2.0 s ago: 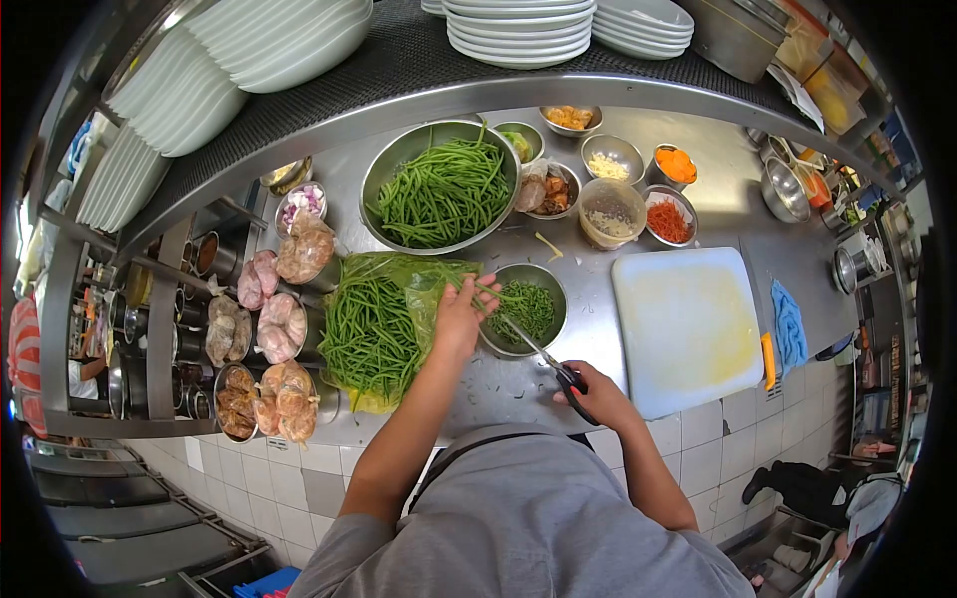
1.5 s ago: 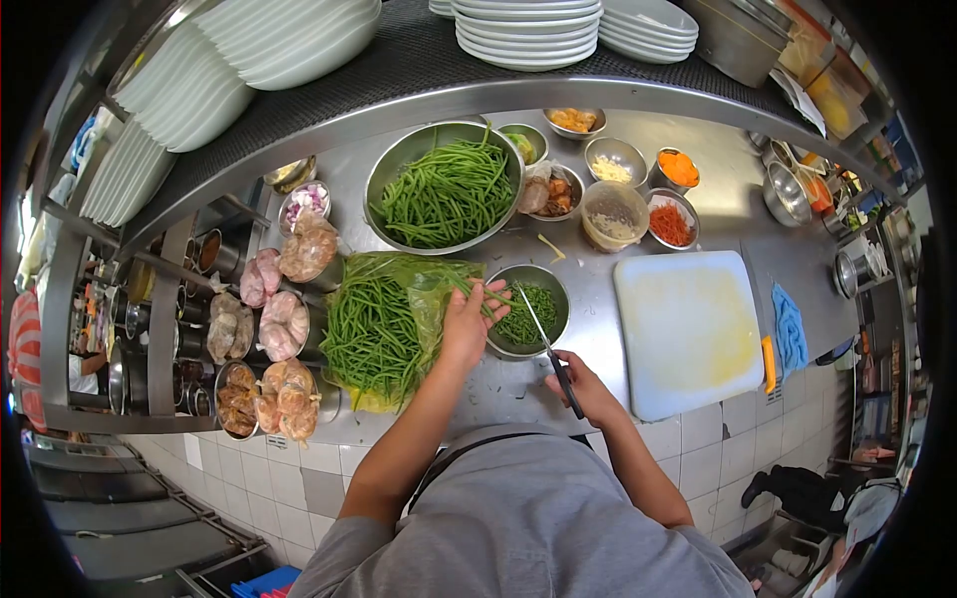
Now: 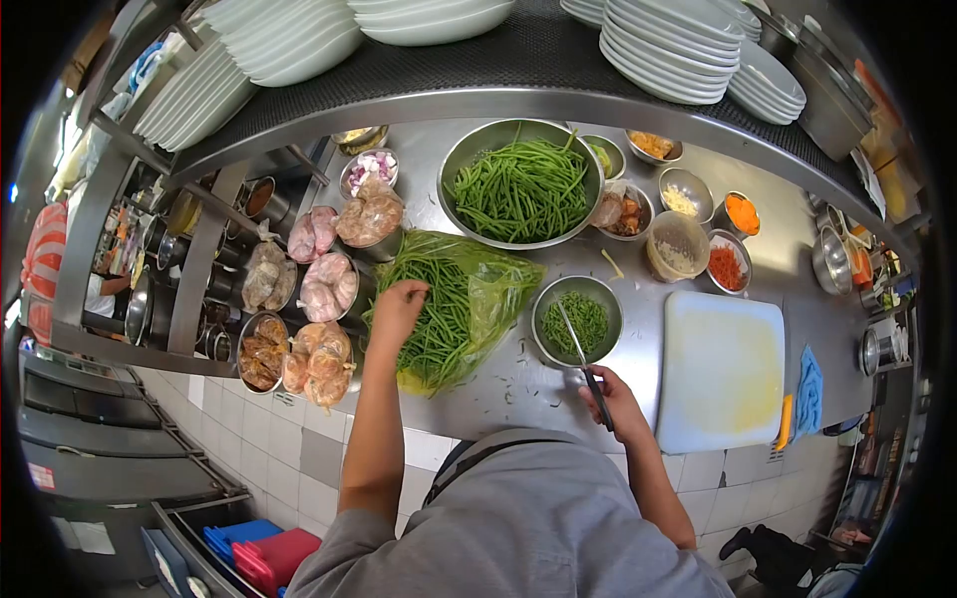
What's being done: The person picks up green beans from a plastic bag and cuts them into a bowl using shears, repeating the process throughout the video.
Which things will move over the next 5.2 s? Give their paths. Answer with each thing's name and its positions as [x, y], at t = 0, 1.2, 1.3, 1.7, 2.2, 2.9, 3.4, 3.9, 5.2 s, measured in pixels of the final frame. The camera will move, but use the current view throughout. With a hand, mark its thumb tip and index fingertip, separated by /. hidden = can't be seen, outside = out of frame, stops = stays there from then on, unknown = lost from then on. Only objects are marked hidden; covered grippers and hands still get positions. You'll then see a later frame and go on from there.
handful of green beans: hidden [386, 268] [399, 271] [401, 308] [379, 298] [386, 284] [416, 290] [395, 284] [492, 318]
left hand: [422, 288]/[423, 284] [397, 267]/[400, 260] [412, 280]/[412, 272] [410, 311]/[405, 304] [382, 299]/[385, 300] [390, 279]/[392, 276] [425, 306]/[430, 287] [406, 289]/[403, 281] [498, 316]/[507, 311]

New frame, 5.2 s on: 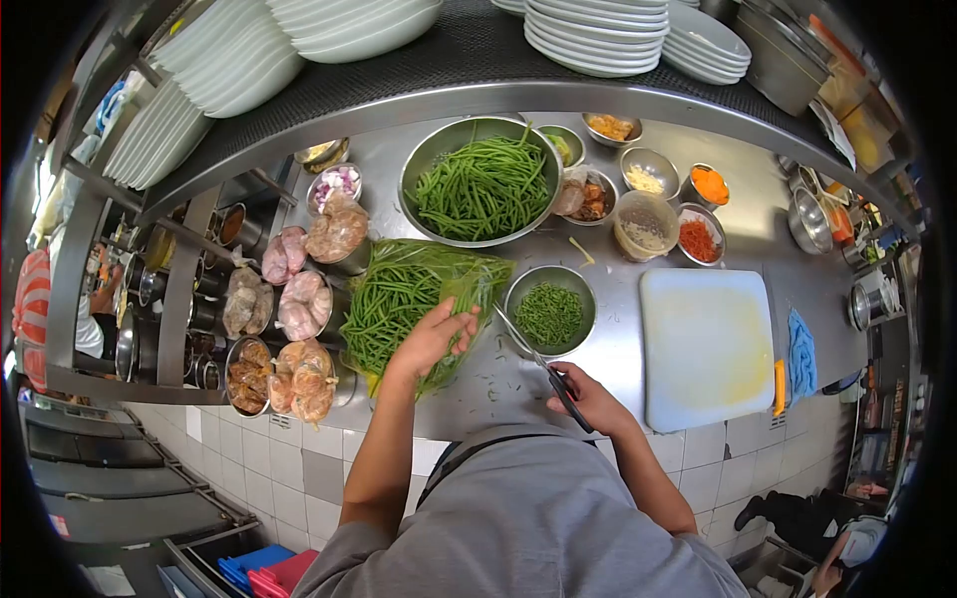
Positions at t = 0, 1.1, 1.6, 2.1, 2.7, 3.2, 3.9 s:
black-handled kitchen shears: [547, 369] [570, 371] [566, 370] [575, 366] [565, 371] [563, 360] [563, 361]
handful of green beans: [461, 317] [516, 326] [516, 330] [506, 314] [505, 290] [512, 298] [512, 289]
left hand: [466, 314]/[475, 308] [523, 326]/[532, 323] [520, 334]/[531, 329] [516, 313]/[527, 312] [501, 272]/[505, 267] [510, 284]/[512, 278] [504, 277]/[505, 269]
right hand: [545, 404]/[548, 365] [566, 405]/[568, 366] [564, 392]/[565, 372] [570, 390]/[572, 368] [566, 395]/[560, 378] [556, 374]/[554, 361] [563, 370]/[551, 364]

